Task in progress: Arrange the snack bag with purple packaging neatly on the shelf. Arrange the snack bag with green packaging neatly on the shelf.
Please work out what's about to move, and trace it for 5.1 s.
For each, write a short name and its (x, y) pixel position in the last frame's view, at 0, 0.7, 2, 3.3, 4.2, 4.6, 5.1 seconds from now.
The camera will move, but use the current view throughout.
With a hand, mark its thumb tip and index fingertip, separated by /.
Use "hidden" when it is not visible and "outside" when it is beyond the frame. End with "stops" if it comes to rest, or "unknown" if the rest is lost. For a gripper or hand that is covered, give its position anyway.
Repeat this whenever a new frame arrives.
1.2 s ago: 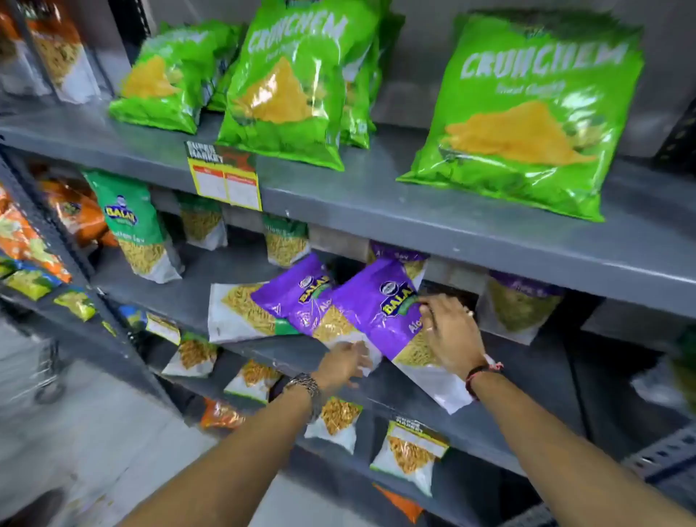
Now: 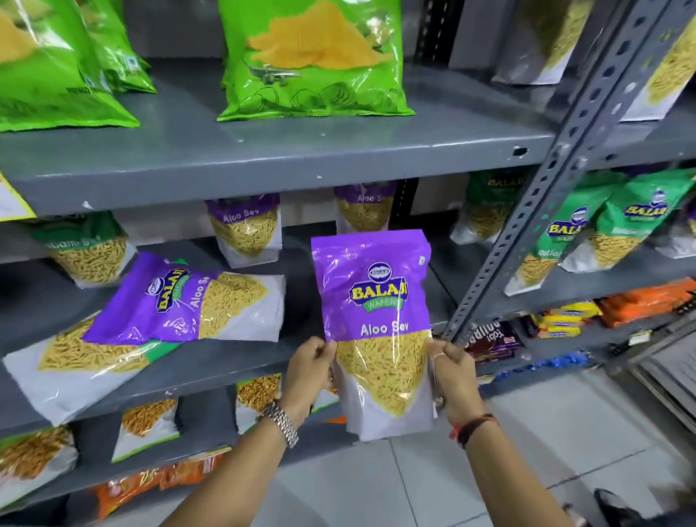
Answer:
purple Balaji Aloo Sev bag: (375, 331) (374, 251) (364, 255) stops
purple Balaji Aloo Sev bag: (194, 304) (194, 304) (193, 302) (246, 275) (232, 276) stops
green Balaji Ratlami Sev bag: (87, 361) (87, 361) (87, 361) (87, 361) (92, 346) (44, 385) (60, 345)
left hand: (335, 341)/(331, 361) (328, 257)/(330, 267) (196, 332)/(202, 333) (204, 271)/(212, 281) (54, 335)/(54, 359) outside/(7, 415) (20, 374)/(16, 370)
right hand: (426, 347)/(417, 350) (409, 253)/(399, 255) (244, 272)/(251, 280) (303, 293)/(298, 294) (148, 379)/(142, 367) (134, 390)/(133, 405) (142, 343)/(145, 342)

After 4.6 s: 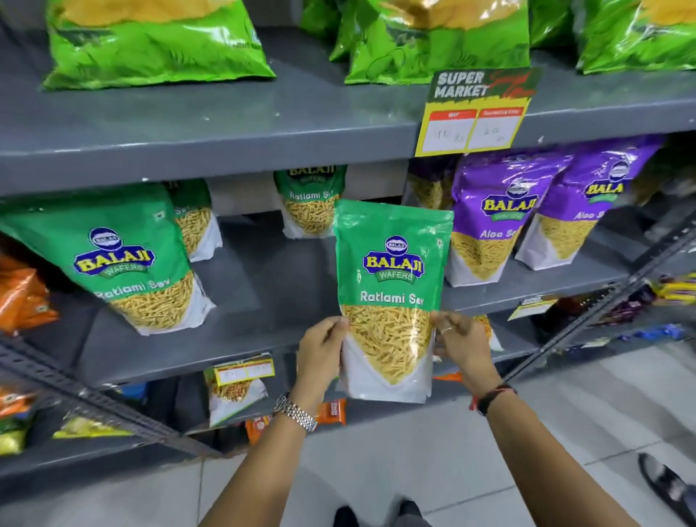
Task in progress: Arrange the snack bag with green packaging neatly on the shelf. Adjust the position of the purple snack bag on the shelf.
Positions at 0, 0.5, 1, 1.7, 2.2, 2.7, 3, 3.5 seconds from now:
purple Balaji Aloo Sev bag: (495, 221) (495, 221) (495, 221) (495, 221) (495, 221) (494, 218) (480, 213) (472, 217)
green Balaji Ratlami Sev bag: (389, 301) (396, 270) (366, 241) (329, 239) (323, 240) stops
left hand: (346, 319)/(356, 324) (356, 294)/(362, 289) (330, 260)/(330, 253) (297, 264)/(294, 256) (404, 283)/(409, 280) (454, 258)/(466, 251) (454, 247)/(456, 239) (492, 265)/(493, 258)
right hand: (433, 313)/(426, 325) (436, 274)/(434, 274) (403, 241)/(399, 239) (369, 246)/(358, 254) (523, 275)/(514, 280) (505, 248)/(492, 250) (498, 237)/(485, 239) (569, 265)/(564, 274)

